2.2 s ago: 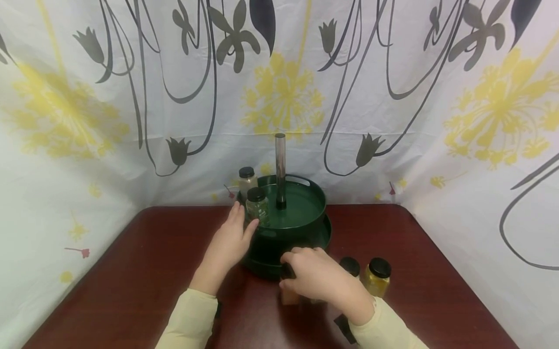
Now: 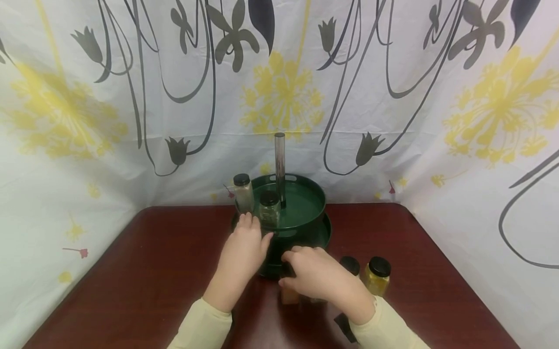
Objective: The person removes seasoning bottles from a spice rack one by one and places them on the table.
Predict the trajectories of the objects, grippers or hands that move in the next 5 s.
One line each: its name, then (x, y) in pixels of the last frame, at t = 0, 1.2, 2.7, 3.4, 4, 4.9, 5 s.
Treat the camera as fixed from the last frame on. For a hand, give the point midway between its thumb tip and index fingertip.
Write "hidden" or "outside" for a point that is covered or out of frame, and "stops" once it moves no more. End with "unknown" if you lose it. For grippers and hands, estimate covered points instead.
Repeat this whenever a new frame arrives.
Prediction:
black-lidded jar of green herbs: (270, 209) (287, 209) (289, 210) (291, 208) (288, 195) (269, 240) (268, 247)
left hand: (270, 226) (285, 239) (266, 236) (267, 236) (267, 236) (258, 237) (257, 237)
right hand: (286, 274) (288, 265) (286, 198) (287, 197) (284, 185) (268, 226) (266, 234)

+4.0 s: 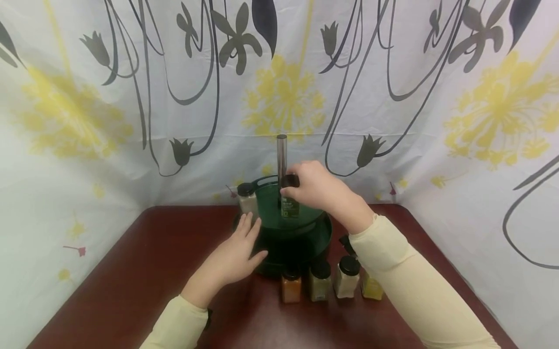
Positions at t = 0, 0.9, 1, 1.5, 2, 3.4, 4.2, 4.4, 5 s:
black-lidded jar of green herbs: (290, 196) (272, 240) (271, 247) (266, 275) (265, 289) stops
black-lidded jar of grayish-white seasoning: (248, 200) (248, 200) (248, 200) (248, 200) (248, 200) (256, 209) (270, 213) (274, 213) (281, 213)
left hand: (269, 236) (261, 236) (259, 236) (250, 229) (240, 202) (250, 215) (258, 226) (261, 230) (265, 237)
right hand: (286, 186) (270, 226) (269, 234) (263, 262) (265, 278) (268, 250) (276, 207) stops

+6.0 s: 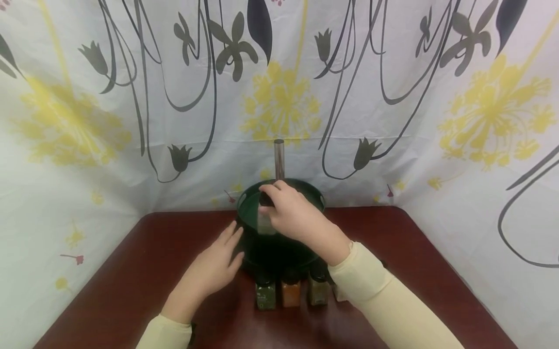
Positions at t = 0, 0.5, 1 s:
black-lidded jar of grayish-white seasoning: (266, 214) (240, 246) (235, 285)
left hand: (247, 239) (225, 231) (228, 234)
right hand: (263, 200) (236, 233) (231, 274)

